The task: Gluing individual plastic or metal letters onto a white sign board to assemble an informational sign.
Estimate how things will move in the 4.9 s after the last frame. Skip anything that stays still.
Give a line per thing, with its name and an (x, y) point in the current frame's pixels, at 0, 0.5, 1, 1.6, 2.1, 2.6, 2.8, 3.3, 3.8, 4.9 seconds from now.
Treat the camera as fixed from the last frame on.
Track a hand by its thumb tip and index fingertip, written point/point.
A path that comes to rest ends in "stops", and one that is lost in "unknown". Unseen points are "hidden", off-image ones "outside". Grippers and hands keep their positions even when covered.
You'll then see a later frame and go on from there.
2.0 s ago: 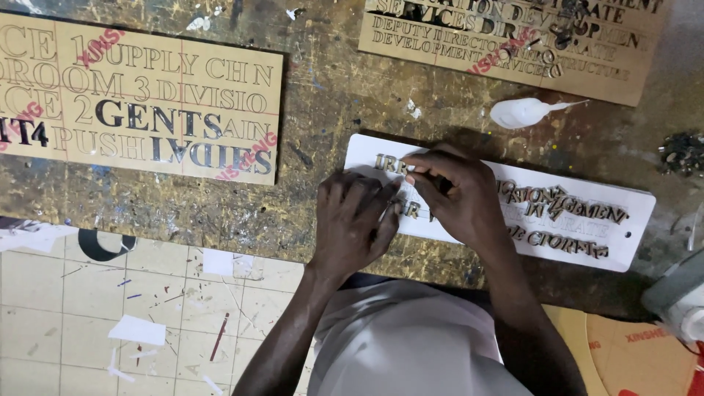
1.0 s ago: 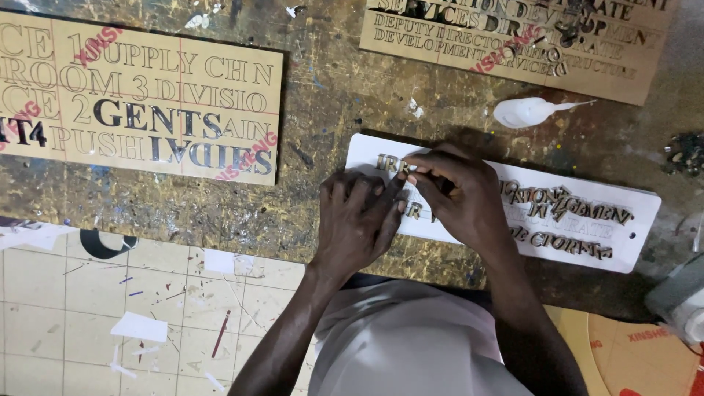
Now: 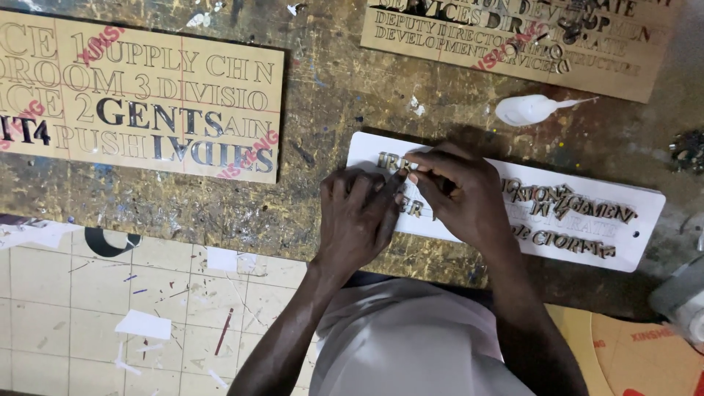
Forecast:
left hand: (401, 198)/(402, 181) (398, 199)/(404, 178) (386, 184)/(390, 178) (397, 173)/(404, 163) stops
right hand: (415, 171)/(407, 152) (417, 167)/(407, 150) (418, 166)/(408, 148) (415, 163)/(410, 147) (416, 163)/(409, 149) (417, 163)/(410, 149) (416, 164)/(410, 150) (415, 163)/(410, 148) (415, 174)/(413, 165) (417, 172)/(409, 170)

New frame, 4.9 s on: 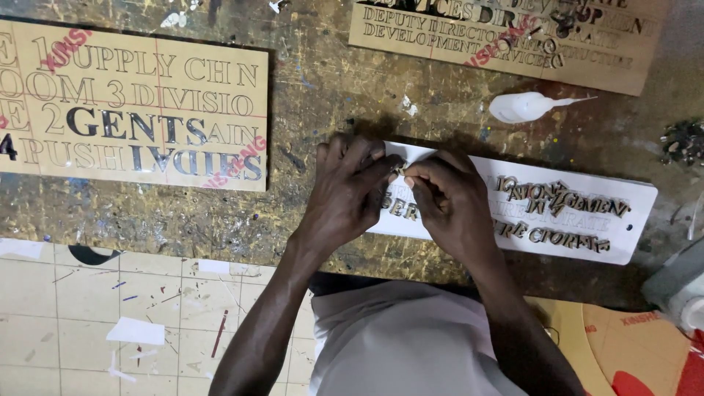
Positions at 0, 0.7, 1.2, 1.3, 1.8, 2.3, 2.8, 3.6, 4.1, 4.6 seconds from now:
white glue bottle: (521, 107) (521, 107) (521, 107) (521, 107) (521, 107) (521, 107) (521, 107) (620, 156) (599, 165) (532, 187)
small gold letter I: (499, 184) (499, 184) (499, 184) (499, 184) (499, 184) (499, 184) (499, 184) hidden hidden (382, 183)
left hand: (389, 178)/(399, 170) (392, 175)/(401, 169) (402, 168)/(403, 168) (400, 171)/(405, 166) (407, 169)/(414, 149) (406, 171)/(398, 151) (401, 167)/(398, 152) (514, 204)/(512, 183) (499, 200)/(502, 187) (380, 199)/(386, 182)
right hand: (413, 177)/(404, 175) (413, 175)/(404, 175) (419, 175)/(407, 176) (418, 178)/(406, 178) (427, 181)/(417, 171) (501, 178)/(501, 165) (528, 151)/(598, 103) (604, 163)/(646, 120) (599, 177)/(627, 149) (542, 202)/(531, 168)

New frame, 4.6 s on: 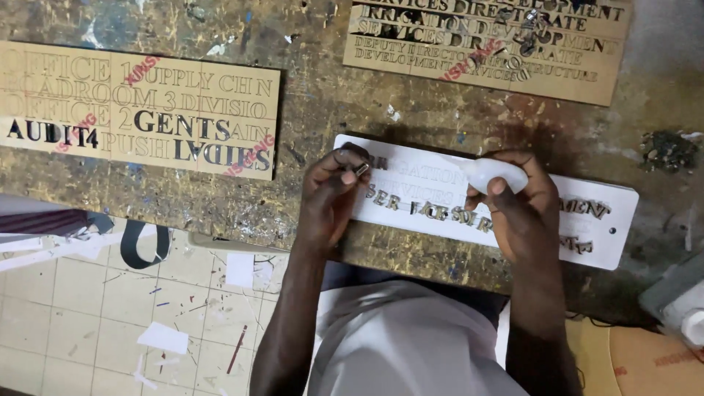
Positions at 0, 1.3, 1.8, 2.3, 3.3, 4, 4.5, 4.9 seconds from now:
white glue bottle: (494, 176) (468, 169) (469, 169) (469, 170) (471, 168) (472, 166) (516, 151) (482, 118)
left hand: (352, 175)/(361, 165) (369, 163)/(367, 153) (370, 163)/(368, 154) (368, 162)/(366, 153) (369, 160)/(367, 150) (370, 160)/(367, 149) (370, 167)/(370, 153) (353, 180)/(353, 167)
right hand: (495, 184)/(492, 159) (449, 169)/(460, 156) (453, 173)/(466, 158) (452, 171)/(465, 158) (455, 168)/(468, 155) (455, 167)/(469, 154) (509, 159)/(523, 139) (468, 131)/(481, 106)

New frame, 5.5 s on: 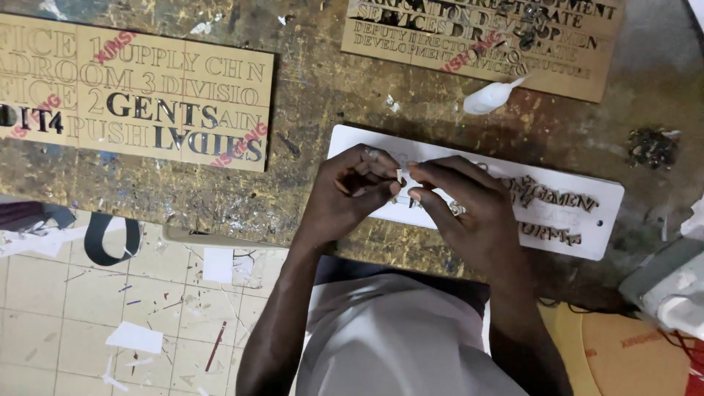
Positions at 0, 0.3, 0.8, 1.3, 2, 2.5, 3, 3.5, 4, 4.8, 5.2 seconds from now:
small gold letter I: (400, 177) (400, 186) (410, 173) (397, 156) stops
left hand: (398, 186)/(393, 173) (393, 196)/(397, 175) (388, 189)/(393, 156) (359, 169)/(369, 157) (353, 167)/(365, 157) (346, 166)/(365, 154) (346, 166)/(365, 155) (346, 166)/(364, 156) (360, 171)/(371, 168) (378, 163)/(384, 164) (378, 161)/(386, 165)
right hand: (411, 192)/(410, 168) (410, 187)/(400, 177) (413, 179)/(409, 164) (401, 156)/(396, 140) (399, 161)/(394, 145) (396, 160)/(393, 142) (395, 157)/(395, 141) (397, 156)/(395, 141) (396, 157)/(392, 142) (406, 155)/(395, 142) (406, 150)/(397, 141)

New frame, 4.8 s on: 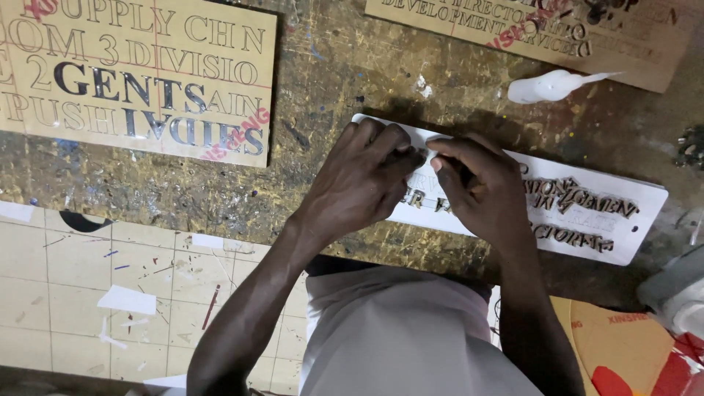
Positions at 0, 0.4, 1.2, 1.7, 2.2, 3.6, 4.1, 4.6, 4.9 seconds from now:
white glue bottle: (544, 87) (544, 87) (544, 87) (544, 87) (544, 87) (538, 167) (535, 170) stops
small gold letter G: (521, 168) (521, 168) (521, 168) (521, 168) hidden (400, 157) stops
left hand: (406, 171)/(413, 171) (406, 169)/(415, 173) (407, 177)/(412, 174) (429, 182)/(444, 168) (545, 192)/(564, 183) (411, 173)/(407, 154) (408, 175)/(406, 156) (410, 173)/(409, 155) (410, 172)/(409, 151)
right hand: (440, 163)/(428, 145) (442, 159)/(431, 147) (476, 170)/(462, 151) (613, 182)/(604, 165) (610, 170)/(605, 155) (524, 179)/(533, 157) stops

